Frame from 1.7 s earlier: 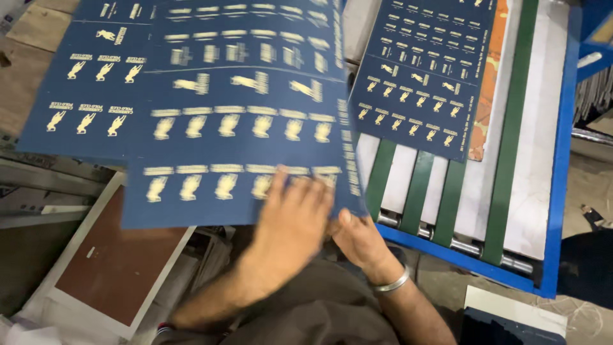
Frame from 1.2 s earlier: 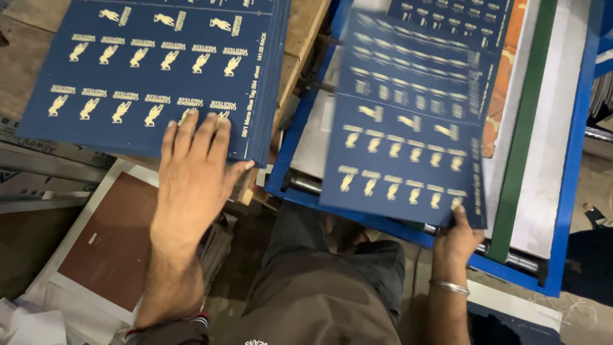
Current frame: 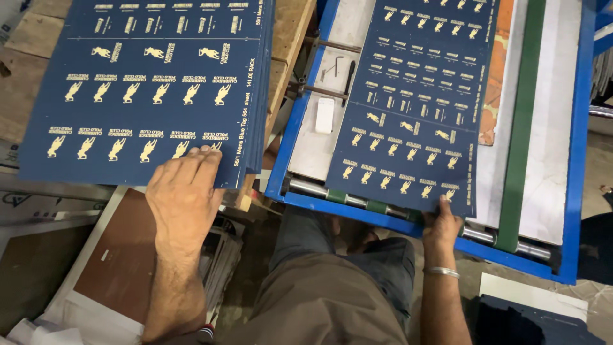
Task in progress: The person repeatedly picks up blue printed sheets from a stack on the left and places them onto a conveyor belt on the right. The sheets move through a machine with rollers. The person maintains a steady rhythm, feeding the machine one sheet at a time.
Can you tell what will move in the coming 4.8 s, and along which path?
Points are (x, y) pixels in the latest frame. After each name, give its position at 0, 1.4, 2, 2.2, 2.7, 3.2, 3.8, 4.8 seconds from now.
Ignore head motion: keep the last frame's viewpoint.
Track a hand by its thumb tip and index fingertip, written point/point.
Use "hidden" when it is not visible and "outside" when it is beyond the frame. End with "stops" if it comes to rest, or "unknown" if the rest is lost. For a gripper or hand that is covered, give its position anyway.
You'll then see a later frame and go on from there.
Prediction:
blue sheet with gold logos: (412, 123) (422, 28) (422, 28) (422, 28) (422, 28) hidden hidden hidden
blue sheet with gold logos: (148, 62) (416, 132) (400, 171) (397, 165) (406, 130) (408, 104) (416, 50) (416, 50)
blue sheet with gold logos: hidden (147, 70) (147, 70) (145, 61) (149, 59) (147, 58) (250, 79) (396, 165)
blue sheet with gold logos: hidden hidden hidden hidden hidden hidden (90, 63) (148, 56)
left hand: (221, 181)/(217, 151) (237, 163)/(217, 124) (217, 170)/(210, 130) (214, 172)/(211, 133) (212, 167)/(211, 139) (201, 174)/(204, 141) (330, 221)/(325, 179) (222, 168)/(216, 134)
right hand: (444, 198)/(447, 202) (471, 211)/(484, 209) (447, 255)/(451, 249) (442, 248)/(445, 242) (446, 205)/(451, 206) (444, 193)/(440, 195) (355, 187)/(342, 172) (446, 247)/(451, 239)

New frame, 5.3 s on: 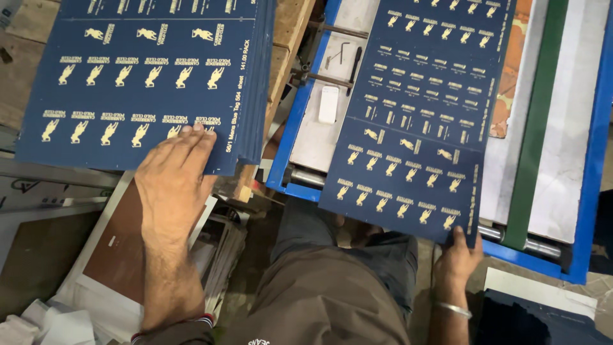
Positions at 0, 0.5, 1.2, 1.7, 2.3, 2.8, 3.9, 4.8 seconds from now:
blue sheet with gold logos: (410, 144) (418, 111) (421, 23) (421, 23) (421, 23) (421, 23) hidden hidden
blue sheet with gold logos: (144, 50) (140, 54) (218, 92) (397, 104) (408, 165) (408, 141) (423, 20) (423, 20)
blue sheet with gold logos: hidden hidden (66, 79) (66, 79) (143, 55) (141, 55) (163, 67) (403, 129)
left hand: (217, 167)/(210, 133) (214, 176)/(209, 138) (333, 225)/(329, 184) (223, 160)/(205, 122) (215, 157)/(213, 129) (217, 162)/(215, 139) (230, 170)/(231, 141) (214, 151)/(205, 127)
right hand: (458, 228)/(464, 218) (453, 207)/(451, 204) (353, 196)/(342, 177) (469, 195)/(475, 184) (462, 255)/(464, 245) (462, 227)/(464, 219) (367, 200)/(354, 180) (462, 214)/(471, 207)

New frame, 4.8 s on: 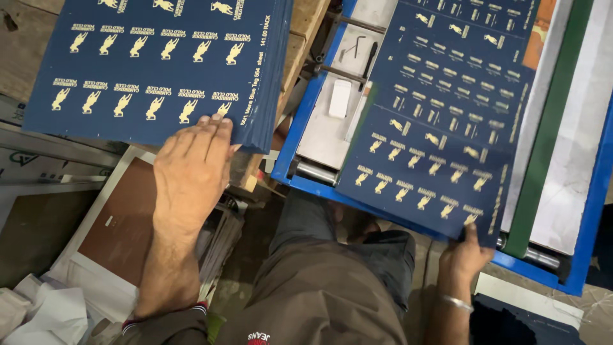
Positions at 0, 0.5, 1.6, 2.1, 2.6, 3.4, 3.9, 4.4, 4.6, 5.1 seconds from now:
blue sheet with gold logos: (436, 139) (430, 162) (504, 37) (504, 37) (504, 37) (504, 37) (504, 37) (504, 37) hidden hidden
blue sheet with gold logos: (158, 40) (167, 28) (165, 21) (162, 23) (292, 82) (437, 157) (448, 137) (446, 110) (441, 94) (441, 94)
blue sheet with gold logos: hidden hidden hidden hidden (109, 40) (171, 23) (175, 26) (162, 38) (159, 47) (144, 46)
left hand: (232, 145)/(225, 120) (227, 150)/(230, 127) (230, 162)/(224, 125) (209, 159)/(209, 124) (354, 231)/(357, 191) (236, 142)/(234, 122) (238, 146)/(236, 128) (233, 133)/(228, 131) (236, 140)/(227, 134) (180, 130)/(177, 111)
right hand: (471, 224)/(480, 218) (447, 257)/(452, 250) (384, 264)/(387, 257) (386, 267)/(389, 265) (373, 202)/(360, 178) (449, 239)/(461, 233) (457, 213)/(470, 208) (457, 197)/(456, 195) (450, 207)/(450, 203) (419, 201)/(412, 191)

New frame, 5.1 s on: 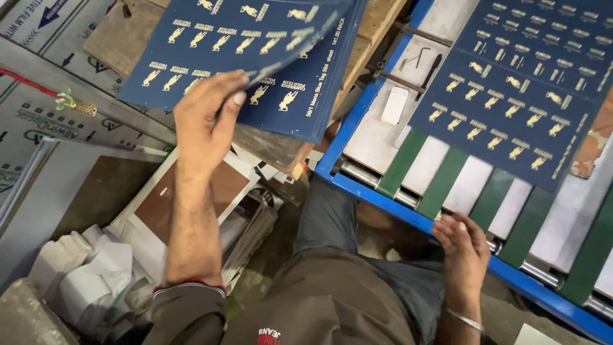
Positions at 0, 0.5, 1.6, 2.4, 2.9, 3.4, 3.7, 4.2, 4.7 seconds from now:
blue sheet with gold logos: (239, 29) (400, 57) (513, 142) (608, 47) (608, 47) (608, 47) (608, 47) (608, 47) hidden
blue sheet with gold logos: (292, 91) (292, 91) (287, 8) outside (347, 3) (440, 98) (502, 142) (475, 175) (494, 140)
blue sheet with gold logos: hidden hidden hidden hidden (273, 1) (273, 1) (273, 1) outside outside
left hand: (252, 105)/(253, 89) (368, 221)/(369, 171) (286, 134)/(298, 116) (274, 140)/(284, 111) (330, 146)/(342, 109) (312, 140)/(309, 102) (295, 127)/(302, 94) (288, 123)/(298, 97) (280, 126)/(293, 106)
right hand: (461, 224)/(455, 213) (445, 184)/(454, 167) (501, 260)/(512, 258) (500, 222)/(498, 218) (417, 190)/(412, 160) (496, 204)/(506, 195) (522, 244)/(538, 240) (493, 284)/(500, 280) (516, 242)/(526, 244)

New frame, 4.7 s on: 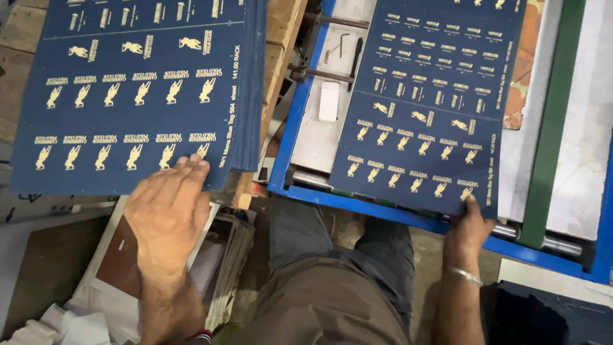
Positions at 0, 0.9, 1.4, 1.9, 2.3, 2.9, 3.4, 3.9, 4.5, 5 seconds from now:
blue sheet with gold logos: (421, 115) (436, 56) (436, 56) (436, 56) (436, 56) hidden hidden hidden hidden hidden
blue sheet with gold logos: (132, 59) (166, 92) (344, 98) (426, 139) (407, 152) (419, 108) (425, 12) stops
blue sheet with gold logos: hidden (29, 100) (29, 100) (132, 61) (123, 63) (132, 67) (122, 66) (256, 87) (423, 133) (403, 157)
blue sheet with gold logos: hidden hidden hidden hidden hidden hidden (207, 140) (207, 140) (126, 64) (132, 63)
left hand: (198, 185)/(203, 163) (259, 202)/(263, 174) (244, 199)/(225, 161) (202, 177)/(206, 151) (200, 184)/(203, 150) (201, 191)/(208, 163) (179, 181)/(174, 148) (310, 237)/(291, 189) (207, 174)/(209, 148) (204, 177)/(206, 146)
right hand: (471, 198)/(480, 196) (355, 213)/(340, 182) (433, 181)/(440, 169) (473, 228)/(485, 221) (460, 243)/(467, 235) (464, 190)/(467, 193) (411, 190)/(400, 179) (383, 184)/(379, 169) (478, 221)/(490, 211) (459, 256)/(466, 245)

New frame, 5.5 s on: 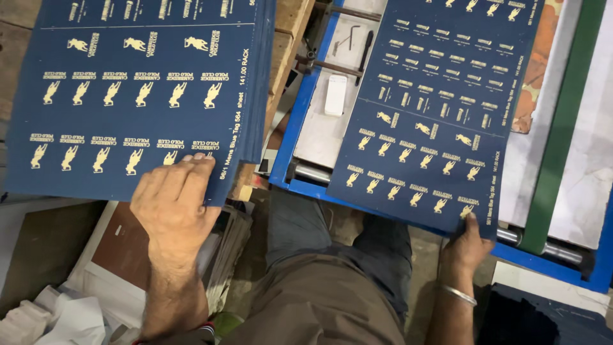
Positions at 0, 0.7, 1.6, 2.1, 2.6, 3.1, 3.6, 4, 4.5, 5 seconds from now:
blue sheet with gold logos: (426, 127) (443, 9) (443, 9) (443, 9) (443, 9) hidden hidden hidden hidden hidden
blue sheet with gold logos: (136, 59) (125, 73) (429, 114) (415, 156) (417, 142) (429, 104) (428, 56) stops
blue sheet with gold logos: hidden (223, 176) (223, 176) (135, 55) (141, 58) (144, 63) (123, 59) (246, 79) (427, 100) (420, 152)
blue sheet with gold logos: hidden hidden hidden hidden hidden hidden (211, 150) (211, 150) (211, 150) (127, 54)
left hand: (211, 179)/(210, 156) (200, 177)/(201, 149) (207, 180)/(209, 146) (218, 193)/(216, 154) (206, 196)/(208, 154) (208, 190)/(209, 160) (174, 187)/(176, 148) (333, 251)/(326, 200) (204, 179)/(205, 146) (204, 179)/(208, 144)
right hand: (471, 213)/(477, 209) (404, 208)/(392, 195) (481, 201)/(497, 193) (458, 253)/(469, 243) (466, 238)/(475, 228) (474, 197)/(475, 197) (422, 197)/(418, 182) (361, 196)/(355, 172) (478, 198)/(495, 193) (465, 247)/(473, 241)

